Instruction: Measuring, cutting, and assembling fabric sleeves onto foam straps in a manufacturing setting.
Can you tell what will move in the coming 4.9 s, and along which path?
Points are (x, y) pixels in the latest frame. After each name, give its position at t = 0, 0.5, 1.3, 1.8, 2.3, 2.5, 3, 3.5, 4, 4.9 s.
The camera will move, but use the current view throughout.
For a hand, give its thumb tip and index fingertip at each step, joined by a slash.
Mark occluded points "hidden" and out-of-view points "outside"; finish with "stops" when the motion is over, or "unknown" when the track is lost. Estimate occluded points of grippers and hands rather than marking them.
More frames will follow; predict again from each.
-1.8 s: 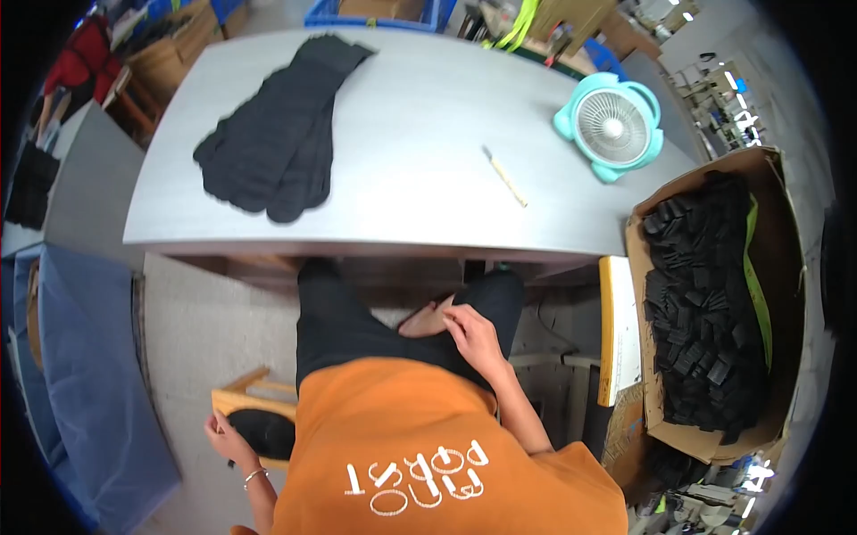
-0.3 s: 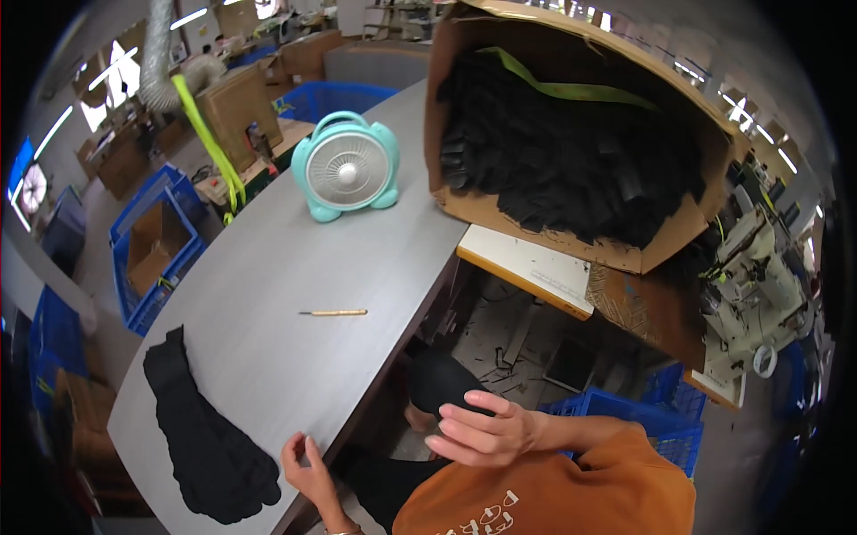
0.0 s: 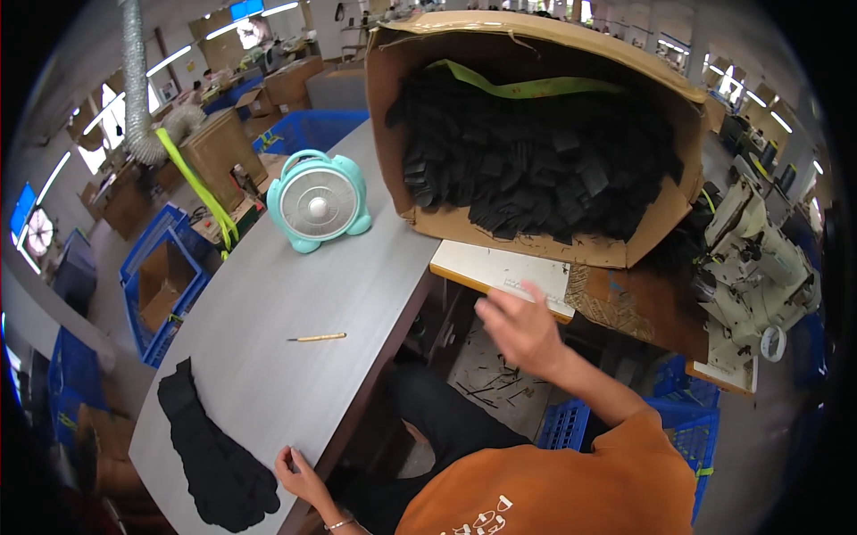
dark gray foam strap: hidden hidden (428, 278) (387, 348) (382, 345) (394, 353) (289, 434) (308, 435) (335, 422) (347, 442)
wooden-handled craft knife: (317, 337) (317, 337) (317, 337) (317, 337) (317, 337) (317, 337) (317, 337) (309, 314) stops
left hand: (294, 453)/(287, 450) (305, 449)/(293, 446) (309, 454)/(301, 452) (315, 447)/(308, 439) outside outside (316, 462)/(314, 450) (339, 457)/(338, 443) (332, 454)/(348, 436) (326, 438)/(324, 434)
right hand: (496, 325)/(486, 306) (577, 146)/(570, 128) (447, 321)/(436, 312) (409, 423)/(396, 418) (420, 418)/(404, 415) (424, 411)/(405, 411) (358, 410)/(336, 403) (325, 316)/(318, 304) (330, 415)/(325, 414) (338, 425)/(346, 431)

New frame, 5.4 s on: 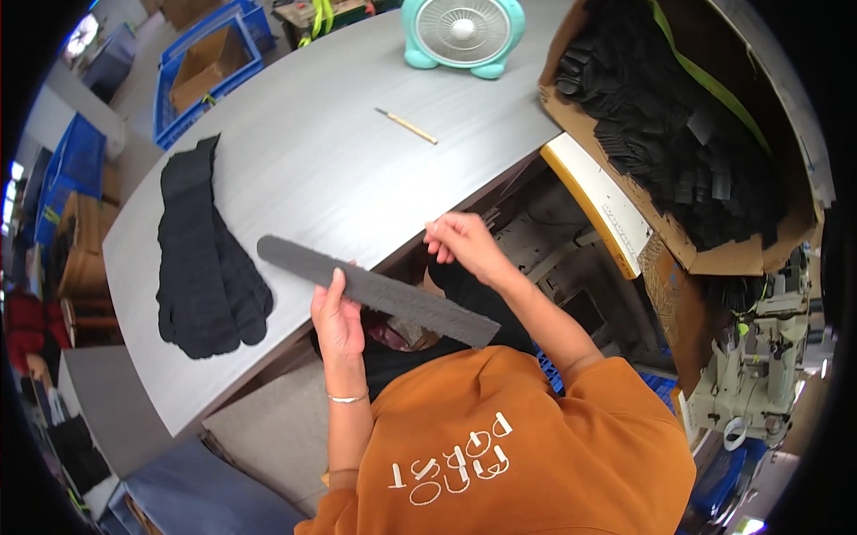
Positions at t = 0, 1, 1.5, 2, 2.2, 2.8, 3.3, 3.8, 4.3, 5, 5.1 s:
dark gray foam strap: (378, 292) (380, 289) (381, 308) (378, 319) (367, 322) (345, 291) (355, 286) (346, 262) (338, 264) (345, 258) (345, 266)
left hand: (337, 273)/(336, 266) (338, 278)/(341, 267) (332, 295)/(336, 281) (324, 313)/(328, 293) (311, 317)/(314, 296) (390, 306)/(391, 289) (387, 299)/(391, 286) (367, 274)/(373, 262) (356, 273)/(362, 262) (369, 278)/(371, 269) (367, 286)/(370, 275)
right hand: (431, 226)/(431, 244) (614, 298)/(637, 275) unknown

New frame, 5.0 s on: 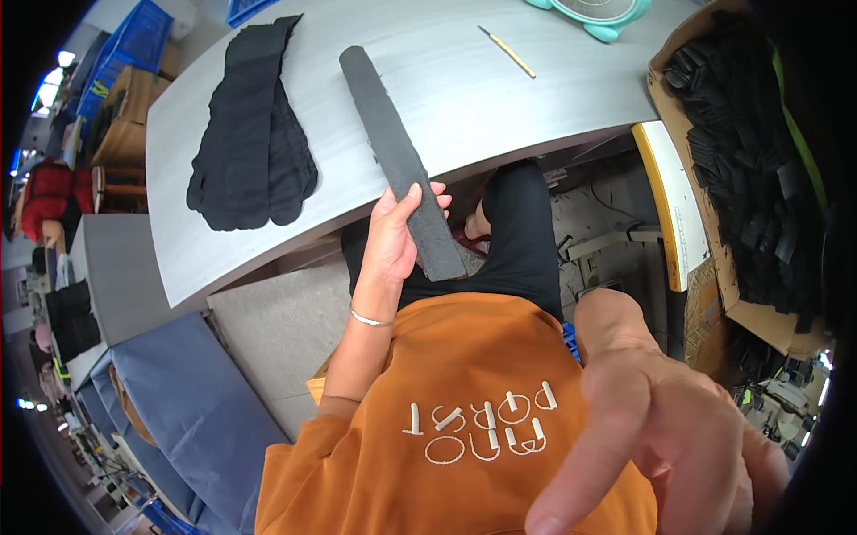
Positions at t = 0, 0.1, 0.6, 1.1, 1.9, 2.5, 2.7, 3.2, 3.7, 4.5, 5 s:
dark gray foam strap: (400, 160) (398, 168) (368, 176) (324, 8) outside outside outside outside outside outside (323, 105)
black-handled scissors: hidden hidden hidden hidden outside outside outside outside outside (438, 135) (441, 101)
left hand: (420, 187)/(425, 180) (416, 194)/(421, 186) (391, 203)/(399, 193) (347, 12)/(353, 14) outside outside outside outside outside outside (350, 136)/(357, 130)

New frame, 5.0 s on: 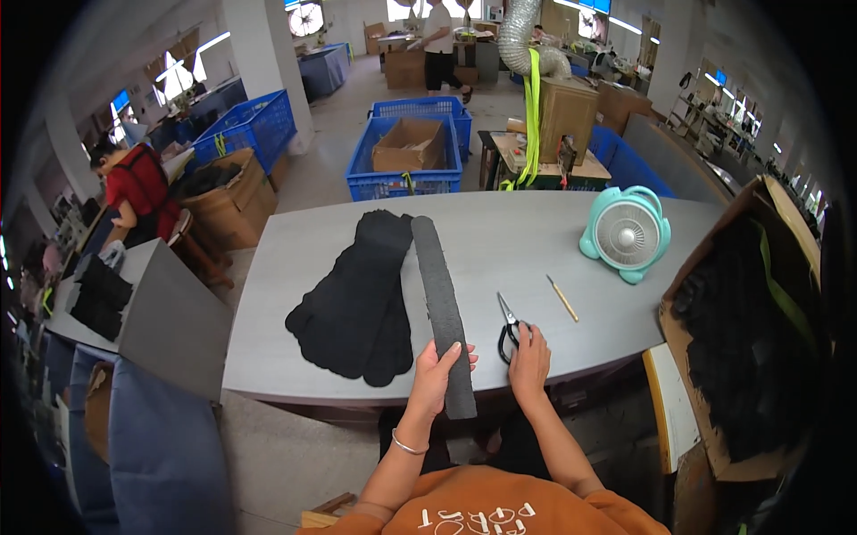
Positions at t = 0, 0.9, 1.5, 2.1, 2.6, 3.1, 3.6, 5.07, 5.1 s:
dark gray foam strap: (445, 316) (468, 341) (470, 387) (444, 388) (451, 386) (436, 369) (428, 362) (430, 423) (428, 423)
black-handled scissors: (510, 328) (536, 436) (521, 442) (512, 427) (510, 425) (498, 415) (490, 408) (504, 461) (502, 460)
wooden stool with black cushion: (324, 518) (324, 518) (324, 518) (324, 518) (324, 518) (324, 518) (324, 518) outside outside
left hand: (457, 345)/(461, 341) (489, 379)/(489, 374) (386, 468)/(390, 463) (393, 525)/(390, 529) (359, 400)/(357, 405) (326, 391)/(327, 397) (299, 388)/(301, 396) outside outside
right hand: (521, 345)/(521, 332) (522, 453)/(533, 453) (481, 464)/(497, 451) (464, 458)/(481, 444) (468, 453)/(485, 437) (456, 438)/(473, 422) (448, 433)/(462, 415) (469, 491)/(482, 477) (467, 491)/(480, 477)

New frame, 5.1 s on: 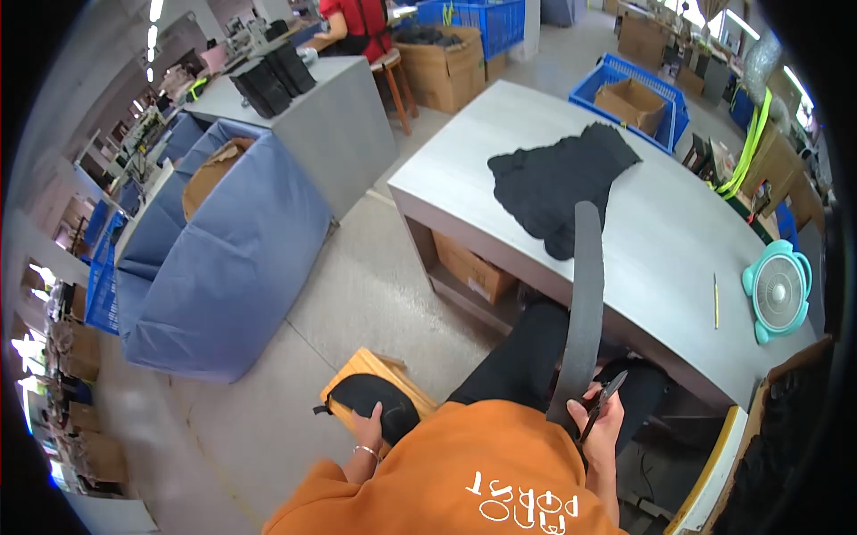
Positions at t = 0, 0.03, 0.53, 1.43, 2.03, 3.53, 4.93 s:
dark gray foam strap: (585, 314) (585, 312) (614, 298) (647, 282) (637, 296) (635, 307) (626, 331)
black-handled scissors: (600, 404) (600, 403) (617, 381) (605, 406) (608, 387) (610, 387) (600, 403)
wooden stool with black cushion: (375, 401) (375, 402) (376, 402) (455, 362) stops
left hand: (380, 405)/(358, 402) (379, 406)/(356, 403) (383, 389)/(353, 384) (641, 323)/(644, 315) (630, 337)/(633, 333) (621, 362)/(623, 356) (635, 309)/(638, 305)
right hand: (568, 407)/(589, 399) (567, 405)/(589, 398) (586, 381)/(604, 382) (582, 410)/(609, 401) (583, 393)/(614, 394) (590, 392)/(609, 399) (583, 409)/(595, 413)

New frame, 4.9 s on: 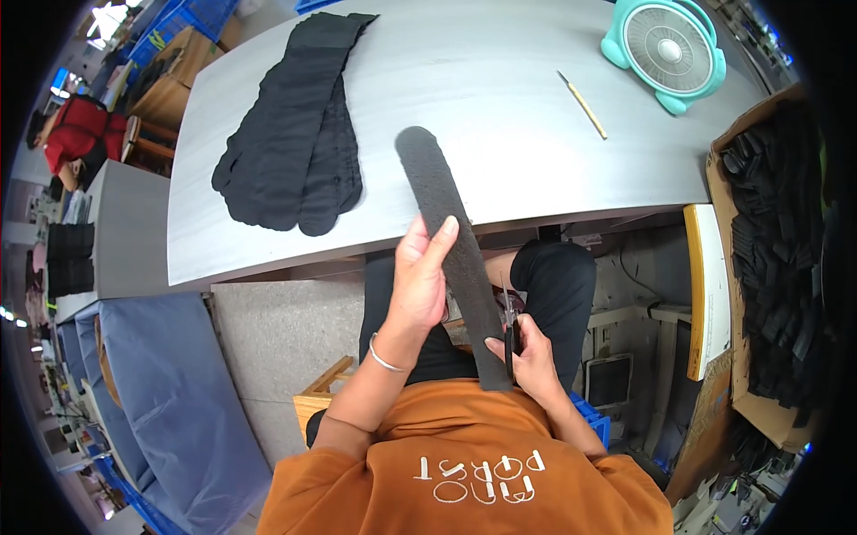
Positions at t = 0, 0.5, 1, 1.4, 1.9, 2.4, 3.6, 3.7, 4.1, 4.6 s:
dark gray foam strap: (461, 257) (458, 258) (467, 268) (483, 267) (486, 263) (477, 270) (458, 269) (462, 269) (506, 266) (533, 227)
black-handled scissors: (509, 321) (497, 303) (504, 304) (511, 287) (516, 276) (517, 289) (654, 147) (658, 146) (653, 156) (653, 156)
left hand: (453, 223)/(457, 208) (455, 227)/(457, 208) (465, 237)/(466, 219) (485, 243)/(491, 232) (490, 239)/(498, 232) (473, 239)/(477, 232) (455, 230)/(462, 222) (462, 228)/(469, 224) (508, 263)/(514, 253) (296, 229)/(292, 211)
right hand: (492, 341)/(510, 334) (472, 333)/(511, 304) (475, 329)/(509, 305) (482, 319)/(513, 305) (491, 310)/(525, 293) (496, 322)/(528, 305) (647, 154)/(666, 165) (655, 153)/(671, 159) (483, 184)/(470, 177) (524, 216)/(523, 201)

